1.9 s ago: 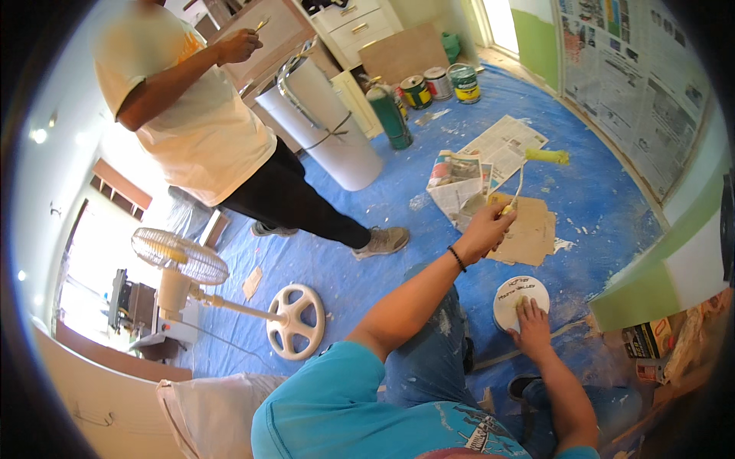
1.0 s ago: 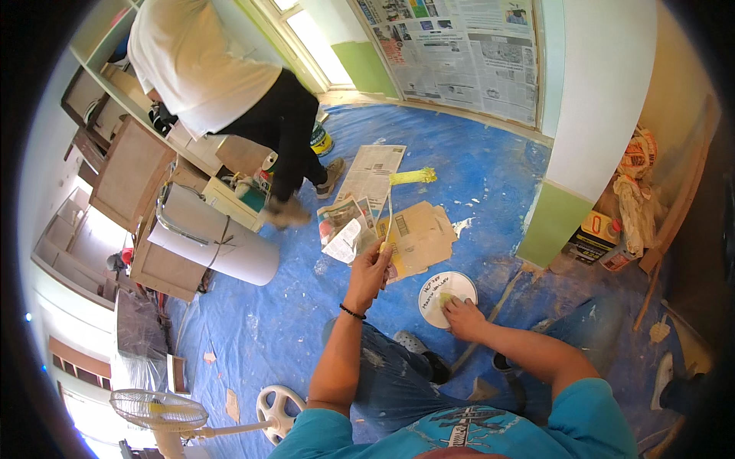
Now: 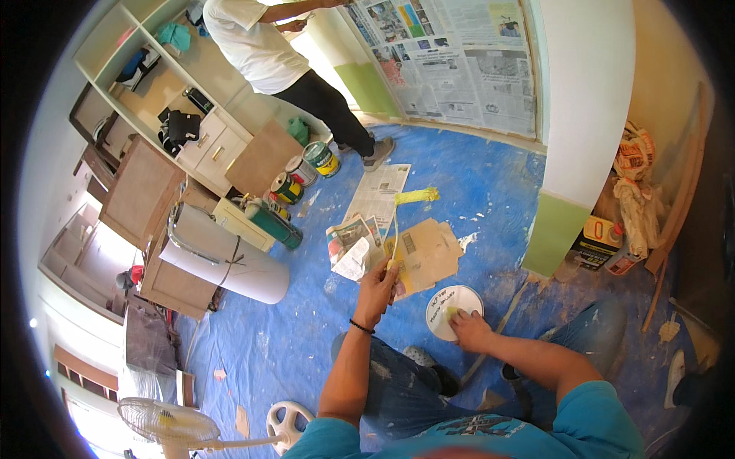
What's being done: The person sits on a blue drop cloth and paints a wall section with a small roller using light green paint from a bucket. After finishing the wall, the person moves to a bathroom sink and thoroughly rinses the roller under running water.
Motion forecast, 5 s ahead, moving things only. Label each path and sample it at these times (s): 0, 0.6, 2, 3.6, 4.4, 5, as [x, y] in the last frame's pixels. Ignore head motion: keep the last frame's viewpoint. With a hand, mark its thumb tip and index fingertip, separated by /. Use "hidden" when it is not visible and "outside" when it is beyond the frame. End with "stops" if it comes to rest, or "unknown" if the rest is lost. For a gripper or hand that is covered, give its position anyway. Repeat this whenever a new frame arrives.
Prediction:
right hand: [456, 344]/[453, 322] [457, 344]/[452, 321] [456, 347]/[447, 317] [454, 357]/[459, 349] [469, 358]/[462, 353] [468, 365]/[465, 351]

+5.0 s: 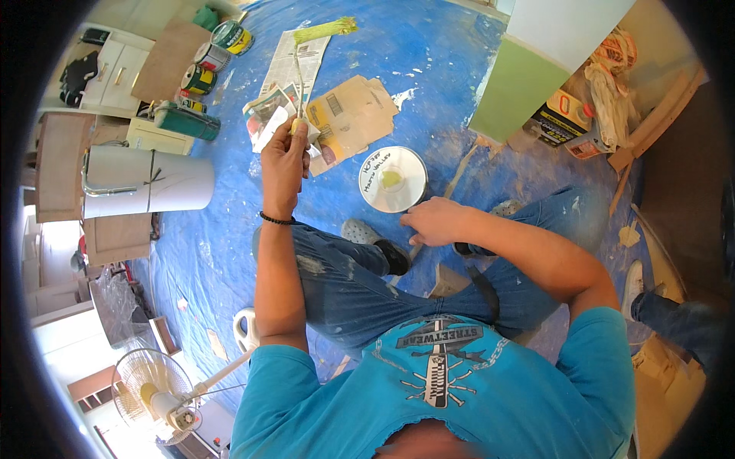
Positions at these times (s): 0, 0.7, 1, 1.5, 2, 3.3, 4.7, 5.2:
small paint roller with red and yellow handle: [301, 83] [256, 99] [249, 108] [284, 93] [190, 253] [90, 325] outside outside
left hand: [302, 123]/[308, 121] [268, 122]/[280, 128] [264, 116]/[274, 118] [295, 136]/[288, 135] [202, 316]/[201, 311] [91, 324]/[97, 329] outside outside
right hand: [417, 244]/[410, 225] [433, 112]/[397, 130] [394, 148]/[406, 180] [417, 153]/[413, 151] [414, 186]/[409, 185] [105, 231]/[111, 231] [182, 423]/[185, 419] outside/[219, 458]

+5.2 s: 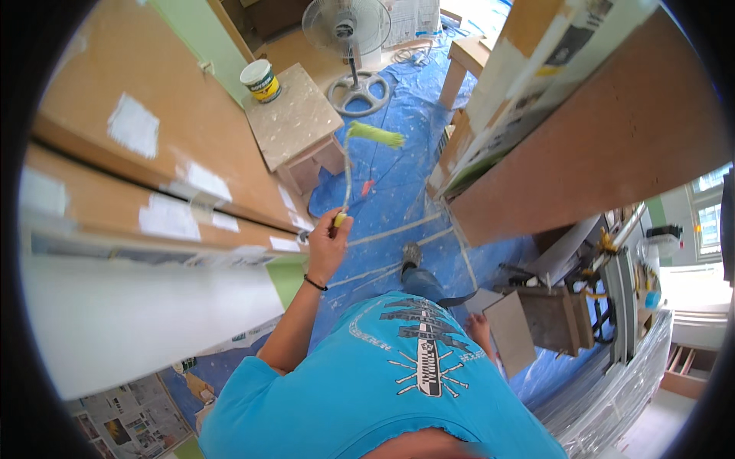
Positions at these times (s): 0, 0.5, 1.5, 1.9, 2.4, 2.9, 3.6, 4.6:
small paint roller with red and yellow handle: [348, 178] [299, 90] [262, 73] [259, 69] [255, 58] [261, 37] [265, 11] outside
grey metal pedestal fan: [350, 48] [350, 48] [356, 59] [367, 48] [389, 38] [400, 42] [398, 53] hidden
left hand: [350, 220]/[347, 211] [316, 111]/[315, 111] [292, 72]/[287, 77] [283, 68]/[278, 73] [273, 60]/[269, 63] [276, 40]/[271, 43] [271, 17]/[270, 19] outside
right hand: [468, 314]/[467, 315] [397, 67]/[396, 69] [326, 6]/[338, 15] outside/[356, 4] outside outside [397, 6]/[407, 8] outside

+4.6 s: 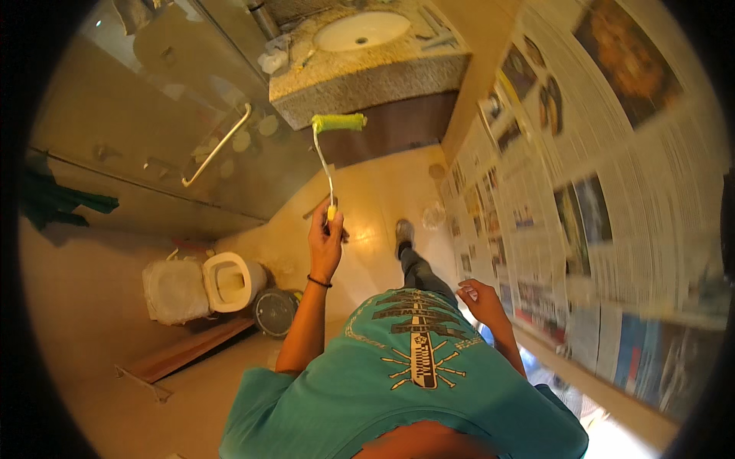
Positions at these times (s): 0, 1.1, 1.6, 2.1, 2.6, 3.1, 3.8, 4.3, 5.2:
small paint roller with red and yellow handle: [326, 168] [343, 32] [350, 38] [352, 49] [355, 59] [357, 54] stops
left hand: [339, 214]/[335, 202] [324, 50]/[324, 44] [334, 37]/[335, 35] [342, 46]/[338, 44] outside [353, 50]/[347, 58] [351, 49]/[346, 52] [355, 46]/[352, 46] [350, 45]/[348, 52]
right hand: [460, 292]/[461, 286] outside [356, 29]/[361, 26] [347, 38]/[350, 42] [345, 36]/[350, 43] [348, 41]/[354, 42] [349, 39]/[356, 48] [353, 42]/[360, 48] [348, 36]/[352, 38]

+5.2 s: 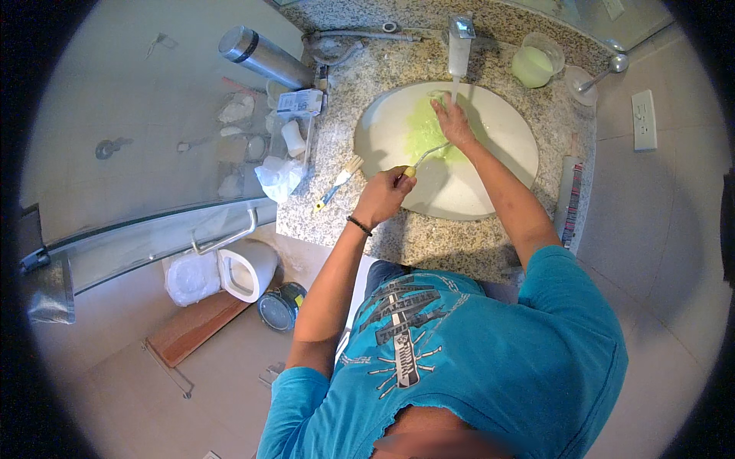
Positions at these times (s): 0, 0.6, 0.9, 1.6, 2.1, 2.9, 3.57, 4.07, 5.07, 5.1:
small paint roller with red and yellow handle: [430, 153] [425, 150] [432, 149] [422, 143] [443, 161] [417, 178] [428, 165] [443, 146] [412, 166] [413, 166]
left hand: [414, 180]/[408, 176] [408, 179]/[403, 166] [412, 183]/[409, 169] [413, 181]/[408, 160] [431, 170]/[425, 167] [445, 105]/[452, 100] [388, 111]/[381, 125] [442, 186]/[433, 189] [395, 203]/[386, 203] [397, 200]/[388, 197]
right hand: [432, 100]/[440, 96] [434, 112]/[438, 93] [441, 97]/[448, 96] [428, 95]/[442, 100] [437, 109]/[434, 104] [425, 140]/[422, 133] [430, 119]/[428, 123] [461, 91]/[456, 97] [409, 122]/[410, 135] [410, 122]/[412, 131]

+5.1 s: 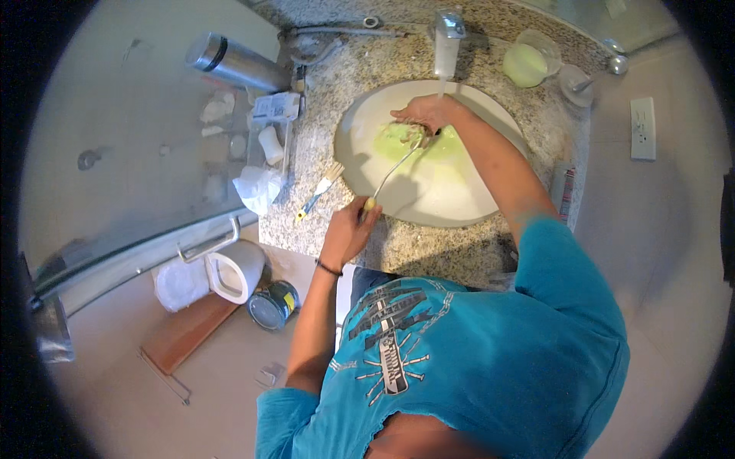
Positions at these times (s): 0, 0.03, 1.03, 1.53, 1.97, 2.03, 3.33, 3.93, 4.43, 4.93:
small paint roller with red and yellow handle: [396, 165] [397, 166] [422, 153] [410, 142] [418, 135] [420, 141] [424, 152] [429, 154] [406, 134] [417, 138]
left hand: [379, 208]/[370, 207] [381, 205]/[372, 201] [409, 188]/[400, 171] [383, 181]/[389, 163] [405, 180]/[398, 156] [411, 182]/[402, 160] [408, 188]/[401, 171] [408, 193]/[409, 171] [376, 174]/[385, 153] [401, 187]/[398, 164]
right hand: [393, 118]/[394, 131] [394, 118]/[396, 126] [425, 106]/[424, 94] [435, 96]/[426, 101] [431, 100]/[438, 102] [432, 94]/[441, 100] [426, 87]/[425, 98] [434, 97]/[438, 94] [423, 113]/[422, 109] [431, 86]/[426, 92]

